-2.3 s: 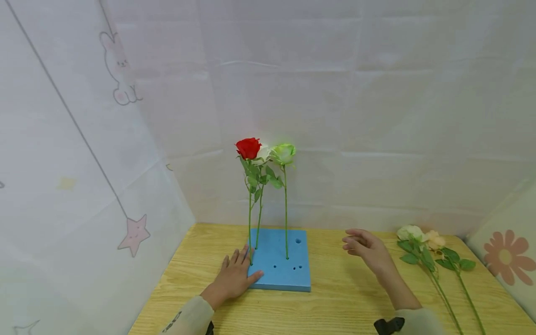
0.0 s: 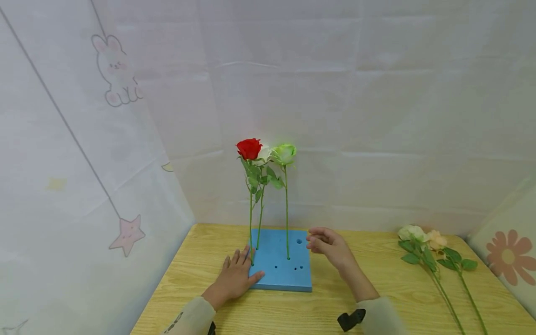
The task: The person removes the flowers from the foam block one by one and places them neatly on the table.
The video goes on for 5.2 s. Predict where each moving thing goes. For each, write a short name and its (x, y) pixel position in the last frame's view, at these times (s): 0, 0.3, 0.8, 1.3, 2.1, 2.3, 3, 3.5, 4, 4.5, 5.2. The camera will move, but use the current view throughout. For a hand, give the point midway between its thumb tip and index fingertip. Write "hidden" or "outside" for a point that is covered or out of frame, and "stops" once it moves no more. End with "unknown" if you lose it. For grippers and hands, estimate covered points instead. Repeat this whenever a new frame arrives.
right hand: (303, 236) (297, 235) (287, 236) (277, 234) (266, 234) (262, 234) (252, 231) (245, 231) (240, 231) (238, 236) (237, 234)

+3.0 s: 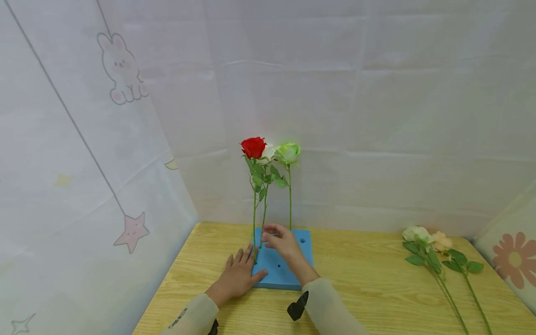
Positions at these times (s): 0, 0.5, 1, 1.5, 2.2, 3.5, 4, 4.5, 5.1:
red rose: (255, 188) (255, 188) (255, 188) (253, 188) (251, 187) (254, 178) (261, 178) (266, 179) (278, 181)
right hand: (256, 230) (249, 230) (244, 230) (241, 234) (241, 233) (241, 225) (247, 225) (254, 226) (269, 229)

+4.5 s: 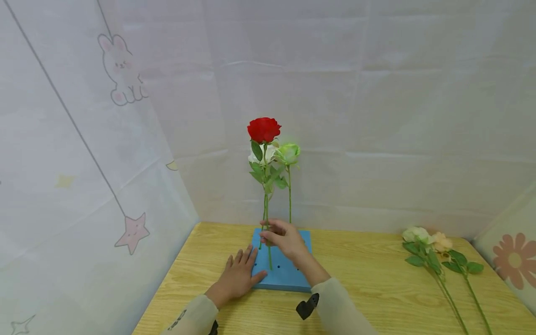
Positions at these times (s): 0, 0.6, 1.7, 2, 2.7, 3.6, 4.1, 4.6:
red rose: (265, 181) (278, 183) (315, 190) (326, 195) (343, 204) (366, 220) (380, 227) (399, 238)
right hand: (254, 228) (268, 230) (301, 237) (313, 240) (332, 250) (357, 264) (371, 271) (390, 280)

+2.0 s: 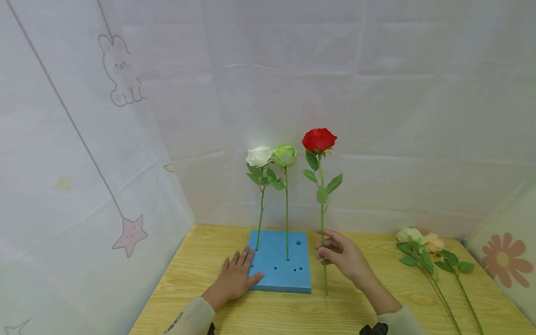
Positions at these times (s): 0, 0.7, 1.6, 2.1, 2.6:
red rose: (322, 195) (339, 205) (362, 220) (375, 227) (394, 237)
right hand: (310, 240) (329, 250) (354, 264) (367, 270) (385, 279)

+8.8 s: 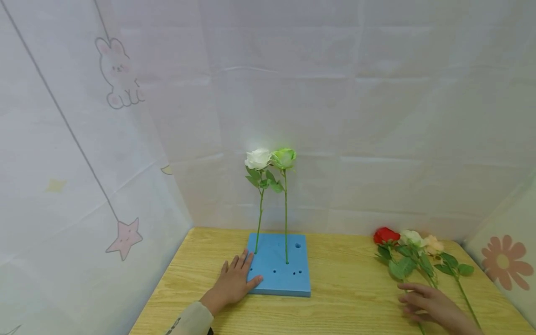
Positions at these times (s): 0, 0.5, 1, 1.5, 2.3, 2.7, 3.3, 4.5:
right hand: (395, 292) (378, 284) (366, 277) (354, 270) (337, 258) (329, 250) (315, 242) (294, 230)

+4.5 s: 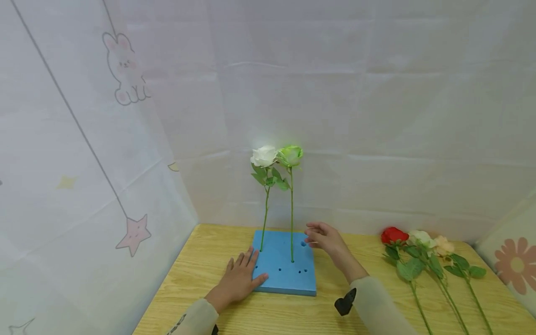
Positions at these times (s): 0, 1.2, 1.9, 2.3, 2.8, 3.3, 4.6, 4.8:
light green rose: (292, 195) (292, 195) (292, 194) (293, 191) (294, 187) (299, 189) (328, 209) (331, 214)
right hand: (300, 228) (285, 222) (280, 223) (281, 220) (282, 216) (288, 217) (316, 242) (321, 246)

